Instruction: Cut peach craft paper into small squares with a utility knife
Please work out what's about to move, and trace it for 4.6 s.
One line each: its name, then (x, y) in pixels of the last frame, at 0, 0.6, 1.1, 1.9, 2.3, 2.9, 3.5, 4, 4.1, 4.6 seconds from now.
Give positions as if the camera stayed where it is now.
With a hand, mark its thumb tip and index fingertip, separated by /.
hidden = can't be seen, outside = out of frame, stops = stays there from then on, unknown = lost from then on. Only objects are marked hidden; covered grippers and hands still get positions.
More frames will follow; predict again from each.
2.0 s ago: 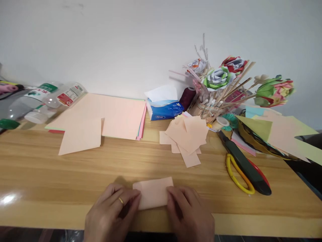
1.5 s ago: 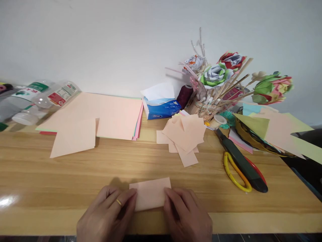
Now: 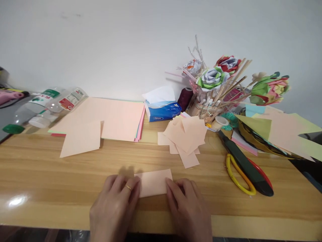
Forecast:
folded peach paper piece: (153, 183) (160, 181) (155, 184) (153, 185) (145, 186) (143, 172) (139, 161) (140, 163) stops
dark green utility knife: (245, 164) (245, 164) (245, 164) (245, 164) (245, 164) (236, 154) (203, 189) (182, 203) (180, 203) (177, 202)
left hand: (136, 184)/(136, 180) (156, 194)/(163, 184) (141, 221)/(153, 199) (117, 216)/(142, 205) (121, 228)/(140, 206) (139, 183)/(150, 171) (151, 174)/(145, 163) (144, 187)/(145, 159) (143, 184)/(145, 159) (142, 180)/(145, 161)
right hand: (170, 187)/(167, 181) (175, 200)/(165, 184) (157, 224)/(165, 191) (152, 230)/(150, 202) (193, 203)/(192, 181) (240, 167)/(245, 159) (216, 213)/(210, 188) (201, 230)/(184, 205) (199, 228)/(183, 204) (195, 226)/(179, 201)

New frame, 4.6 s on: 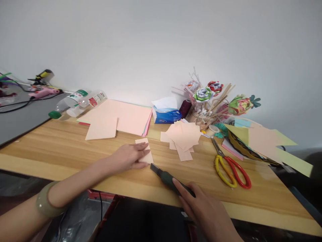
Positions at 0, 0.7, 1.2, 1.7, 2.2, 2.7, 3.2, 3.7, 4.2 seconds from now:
folded peach paper piece: (145, 153) (146, 153) (145, 153) (146, 154) (146, 154) (145, 160) stops
dark green utility knife: (173, 183) (172, 181) (172, 179) (171, 174) (169, 168) (168, 179) (166, 175) (166, 171) (165, 167)
left hand: (146, 165)/(149, 151) (146, 161)/(149, 148) (146, 161)/(149, 148) (146, 161)/(149, 145) (146, 161)/(149, 145) (145, 167)/(150, 151) (144, 168)/(147, 150) stops
right hand: (184, 194)/(174, 180) (181, 196)/(173, 179) (181, 191)/(174, 176) (176, 183)/(170, 169) (173, 174)/(168, 163) (175, 191)/(168, 174) (173, 186)/(166, 170) (171, 180)/(165, 166) (170, 174)/(164, 161)

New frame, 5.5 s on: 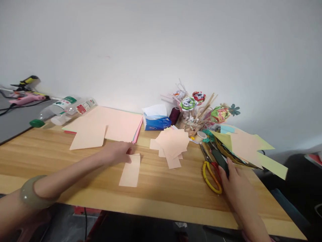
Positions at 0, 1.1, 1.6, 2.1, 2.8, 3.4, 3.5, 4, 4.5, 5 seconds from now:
peach paper piece: (90, 137) (93, 135) (92, 135) (91, 135) (141, 182) (145, 185) (145, 185) (145, 184) (144, 185) (144, 187)
peach paper piece: hidden hidden hidden (100, 147) (85, 167) stops
dark green utility knife: (220, 160) (205, 154) (213, 165) stops
left hand: (128, 161)/(128, 156) (89, 148)/(93, 146) unknown
right hand: (221, 165)/(227, 159) (203, 161)/(203, 151) unknown

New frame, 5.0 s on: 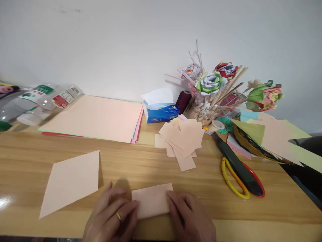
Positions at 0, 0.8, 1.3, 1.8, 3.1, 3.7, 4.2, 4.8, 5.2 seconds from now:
peach paper piece: (152, 201) (152, 201) (152, 201) (152, 201) (153, 204) (145, 209) (137, 197) (136, 181) (138, 175)
dark green utility knife: (237, 165) (237, 165) (237, 165) (237, 165) (237, 165) (237, 165) (237, 165) (233, 162) (228, 154)
left hand: (132, 209)/(137, 204) (132, 210)/(138, 199) (132, 210)/(138, 199) (135, 207)/(143, 197) (117, 233)/(141, 222) (114, 233)/(137, 224) outside/(131, 216) (144, 182)/(149, 176) (143, 184)/(157, 163)
right hand: (171, 201)/(166, 192) (173, 200)/(167, 190) (173, 200)/(167, 190) (172, 199)/(168, 190) (184, 237)/(171, 215) (170, 241)/(161, 215) (195, 232)/(194, 202) (235, 185)/(237, 168) (228, 168)/(234, 157)

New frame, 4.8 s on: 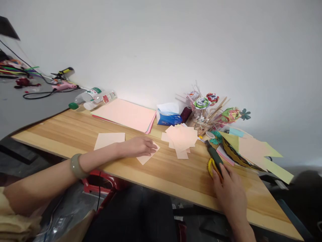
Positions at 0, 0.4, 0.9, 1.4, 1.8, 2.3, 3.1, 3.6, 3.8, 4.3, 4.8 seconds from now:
dark green utility knife: (217, 160) (215, 157) (219, 156) (175, 190) (173, 189) (171, 189) (171, 182) (170, 179) (171, 177) (169, 172) (168, 165)
left hand: (154, 155)/(157, 154) (151, 160)/(162, 149) (156, 156)/(160, 152) (153, 159)/(159, 151) (153, 159)/(159, 151) (154, 160)/(160, 151) (155, 160)/(160, 150) (154, 160)/(159, 148) (154, 160)/(157, 145) stops
right hand: (214, 171)/(218, 163) (213, 164)/(219, 159) (220, 168)/(224, 158) (192, 209)/(178, 189) (189, 209)/(176, 188) (182, 209)/(173, 187) (180, 199)/(172, 179) (180, 195)/(172, 175) (182, 196)/(171, 173) (183, 194)/(170, 169) (178, 182)/(169, 164)

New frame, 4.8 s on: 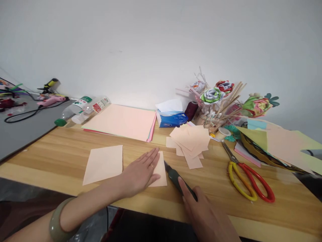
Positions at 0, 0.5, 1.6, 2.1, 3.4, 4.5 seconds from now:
peach paper piece: (158, 170) (159, 171) (158, 170) (191, 140) hidden hidden
peach paper piece: (104, 163) (104, 163) (104, 163) (104, 163) (153, 186) (157, 189)
dark green utility knife: (179, 182) (178, 176) (238, 185) (259, 176) (251, 173) (251, 173)
left hand: (161, 176)/(161, 155) (159, 176)/(162, 156) (151, 160)/(151, 157) (185, 135)/(178, 128) (141, 194)/(143, 196) (142, 189)/(141, 184)
right hand: (195, 202)/(180, 180) (187, 192)/(178, 173) (253, 208)/(242, 183) (270, 192)/(266, 178) (163, 220)/(159, 195) unknown

